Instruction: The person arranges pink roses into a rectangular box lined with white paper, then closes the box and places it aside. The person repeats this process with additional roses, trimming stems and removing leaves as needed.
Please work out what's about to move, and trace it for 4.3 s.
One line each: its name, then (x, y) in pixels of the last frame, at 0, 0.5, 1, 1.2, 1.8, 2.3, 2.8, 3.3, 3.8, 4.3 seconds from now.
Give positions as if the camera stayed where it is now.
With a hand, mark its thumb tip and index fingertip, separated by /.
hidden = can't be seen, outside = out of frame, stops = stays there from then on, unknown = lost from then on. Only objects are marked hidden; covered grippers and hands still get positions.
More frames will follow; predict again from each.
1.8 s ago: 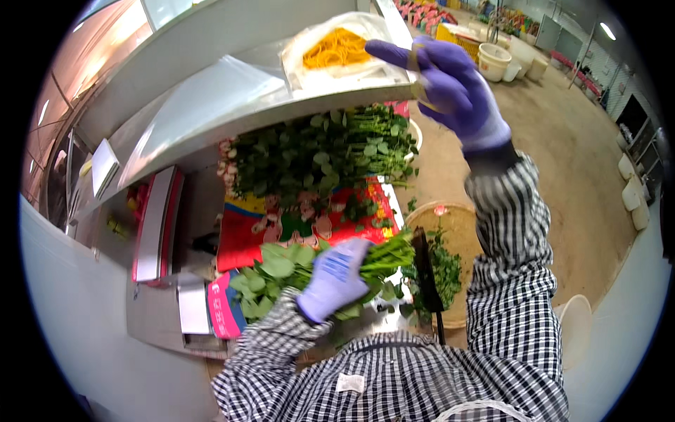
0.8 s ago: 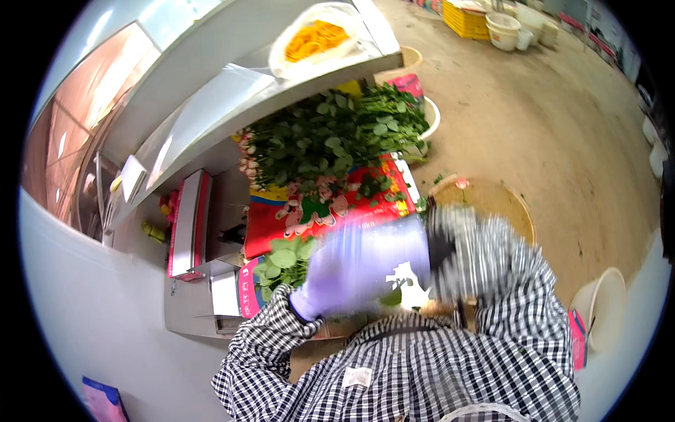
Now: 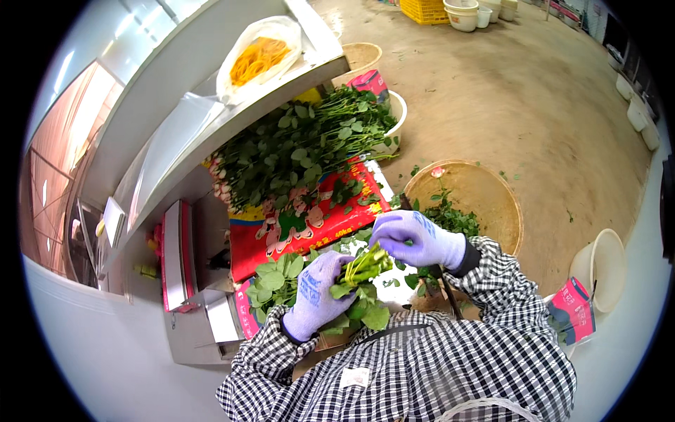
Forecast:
rose bouquet in pink and blue wrapper: (301, 290) (338, 278) (312, 295) (366, 276) (479, 330) (477, 336) (409, 337) (402, 353) (316, 304) (287, 291)
clear plastic flower sleeve: (169, 148) (169, 148) (169, 148) (169, 148) (169, 147) (131, 137) (297, 260) (291, 281) (234, 280) (255, 292)
left hand: (357, 287)/(353, 263) (265, 265)/(246, 249) (258, 351)/(255, 343) (241, 319)/(243, 312) (144, 191)/(142, 190) (114, 172)/(117, 168) (336, 298)/(331, 294) (314, 304)/(309, 304) (295, 324)/(289, 324) (290, 343)/(287, 343)
right hand: (379, 248)/(374, 243) (468, 299)/(464, 291) (326, 291)/(330, 276) (347, 289)/(352, 273) (451, 321)/(458, 304) (468, 357)/(471, 340) (429, 362)/(445, 339) (427, 370)/(420, 342) (336, 315)/(337, 292) (312, 290)/(312, 271)

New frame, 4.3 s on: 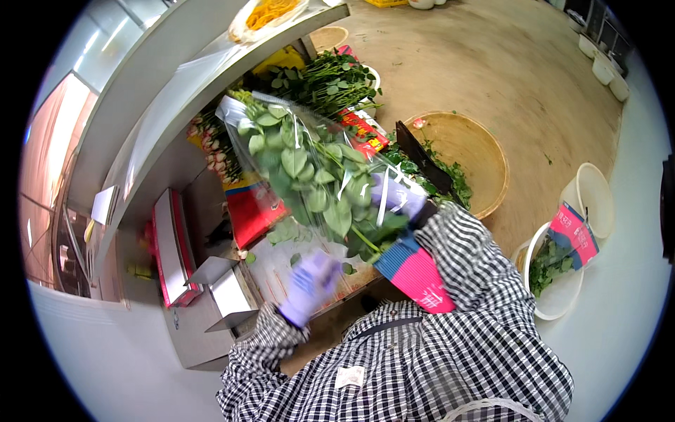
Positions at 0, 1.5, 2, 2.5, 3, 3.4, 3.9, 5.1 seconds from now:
rose bouquet in pink and blue wrapper: (332, 195) (396, 268) (577, 337) (561, 321) (562, 308) stops
clear plastic flower sleeve: (306, 174) (400, 268) (585, 337) (569, 318) (564, 303) hidden hidden hidden
white wrapping card with pink border: (170, 248) (170, 248) (170, 248) (170, 248) (170, 248) (170, 248) (153, 213) (222, 288)
white corrugated cardboard divider: (103, 205) (103, 205) (103, 205) (103, 205) (103, 205) (103, 205) (103, 205) (116, 136)
left hand: (341, 266)/(338, 266) (395, 220)/(386, 197) unknown
right hand: (356, 198)/(351, 182) (446, 241)/(436, 242) (593, 353)/(594, 338) (573, 339)/(571, 334) (478, 319)/(472, 326) (203, 275)/(198, 265) (160, 249)/(163, 249) (107, 131)/(119, 121)

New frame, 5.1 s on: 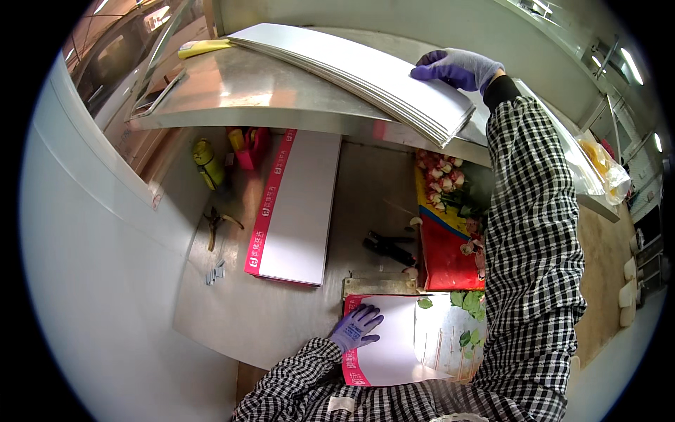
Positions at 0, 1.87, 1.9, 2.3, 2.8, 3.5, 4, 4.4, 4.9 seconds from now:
white wrapping card with pink border: (385, 340) (375, 359) (377, 356) (390, 355) (386, 352) (381, 349) (395, 349) stops
white corrugated cardboard divider: (364, 69) (413, 281) (407, 275) (370, 325) (362, 321) (349, 315) (343, 304) (349, 332) (348, 316)
red and yellow printed sack: (454, 243) (454, 243) (454, 243) (454, 243) (502, 298) (466, 283) (490, 274) stops
large pile of pink roses: (459, 185) (459, 185) (459, 185) (459, 185) (490, 215) (514, 242) (518, 237) stops
left hand: (378, 338)/(381, 317) (356, 329)/(366, 313) (355, 329)/(366, 313) (363, 354)/(367, 322) (370, 338)/(376, 316) (349, 360)/(355, 328) (363, 354)/(367, 320) (371, 358)/(366, 327) (363, 357)/(364, 325)
right hand: (412, 70)/(416, 72) (396, 336)/(404, 327) (397, 337)/(405, 325) (393, 356)/(384, 332) (521, 178)/(522, 178) (469, 273)/(476, 256) (478, 231)/(483, 209) (485, 217)/(486, 203) (507, 226)/(503, 204)

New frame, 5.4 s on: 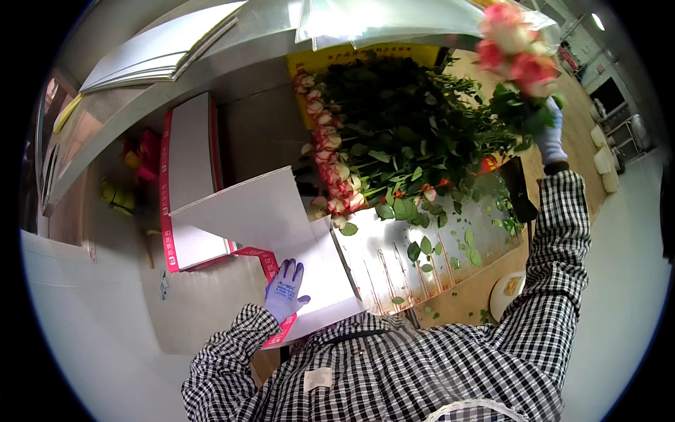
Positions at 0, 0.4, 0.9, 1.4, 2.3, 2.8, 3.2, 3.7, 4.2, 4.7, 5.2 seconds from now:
white wrapping card with pink border: (311, 290) (308, 296) (289, 299) (286, 306) stops
white corrugated cardboard divider: (264, 222) (263, 211) (259, 199) stops
small bunch of pink roses: (522, 90) (472, 180) (360, 246) (363, 251) (371, 259) (371, 256) (370, 252) (369, 257) (370, 256) (372, 267) (377, 265)
left hand: (307, 301)/(297, 269) (308, 298)/(298, 266) (316, 295)/(304, 266) (300, 282)/(303, 261) (317, 297)/(313, 285) (317, 300)/(315, 289) (316, 297)/(314, 287) (312, 293)/(302, 269) (310, 299)/(305, 271) (307, 282)/(302, 273) (311, 284)/(284, 255)
right hand: (525, 105)/(523, 94) (515, 180)/(498, 158) (336, 272)/(332, 254) (336, 298)/(324, 293) (344, 302)/(338, 296) (342, 264)/(334, 248) (353, 236)/(338, 223) (357, 271)/(350, 261) (351, 275)/(343, 267) (351, 264)/(349, 256) (324, 266)/(323, 261)

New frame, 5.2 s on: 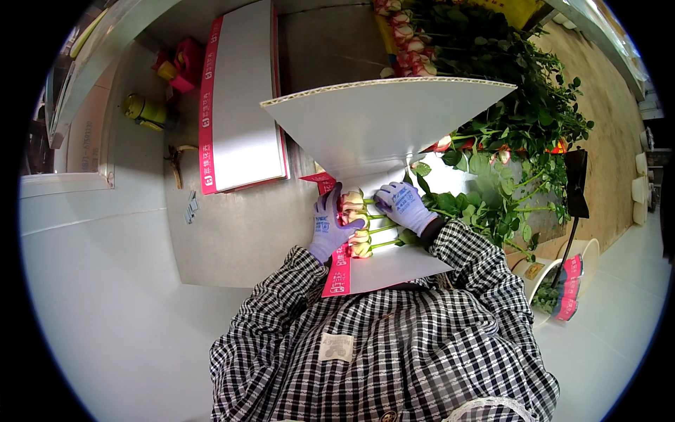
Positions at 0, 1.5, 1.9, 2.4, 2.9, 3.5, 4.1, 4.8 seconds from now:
white corrugated cardboard divider: (374, 127) (374, 127) (374, 127) (374, 127) (374, 127) (373, 240) stops
small bunch of pink roses: (438, 219) (443, 208) (437, 204) (441, 200) (437, 200) (457, 197) stops
pair of pink roses: hidden hidden hidden hidden hidden hidden (488, 109) (524, 81)
left hand: (362, 223)/(338, 184) (365, 206)/(348, 196) (364, 209)/(348, 203) (364, 206)/(348, 196) (362, 202)/(344, 184) (349, 200)/(340, 185) (351, 249)/(365, 219) (353, 249)/(364, 219)
right hand: (380, 205)/(380, 199) (384, 188)/(379, 177) (387, 190)/(367, 179) (383, 189)/(363, 176) (379, 189)/(358, 175) (407, 257)/(395, 240) (471, 111)/(468, 97) (527, 88)/(521, 70)

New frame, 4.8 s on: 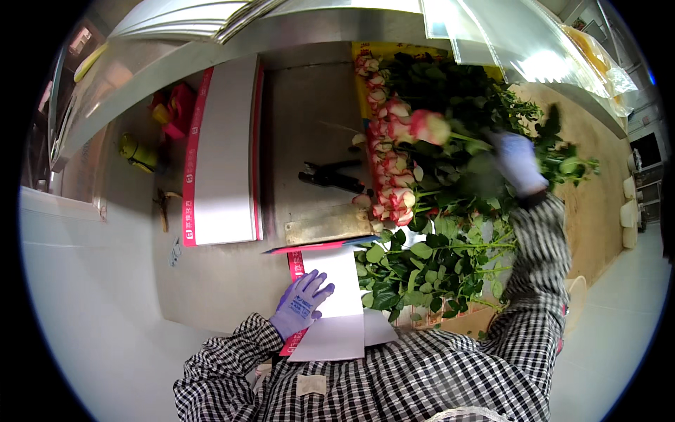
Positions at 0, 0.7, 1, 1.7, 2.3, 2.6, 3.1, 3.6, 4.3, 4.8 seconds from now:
white corrugated cardboard divider: (333, 306) (347, 317) stops
pair of pink roses: (490, 146) (392, 277) (391, 276) (393, 288) (393, 287) (399, 291) (397, 295) (400, 293) (395, 291) (388, 291)
small bunch of pink roses: hidden hidden hidden hidden hidden hidden (442, 141) (536, 138) (384, 260) (392, 262)
left hand: (320, 312)/(330, 286) (323, 305)/(329, 291) (334, 315)/(332, 300) (336, 300)/(335, 285) (338, 301)/(334, 287) (335, 305)/(332, 291) (331, 310)/(328, 296) (333, 301)/(331, 289) (336, 296)/(319, 268) (333, 298)/(320, 266)
right hand: (493, 153)/(487, 134) (382, 304)/(375, 295) (348, 261)/(344, 246) (356, 298)/(357, 287) (356, 317)/(354, 307) (450, 168)/(453, 157) (433, 151)/(430, 132) (553, 142)/(535, 111) (365, 271)/(363, 266) (373, 274)/(381, 269)

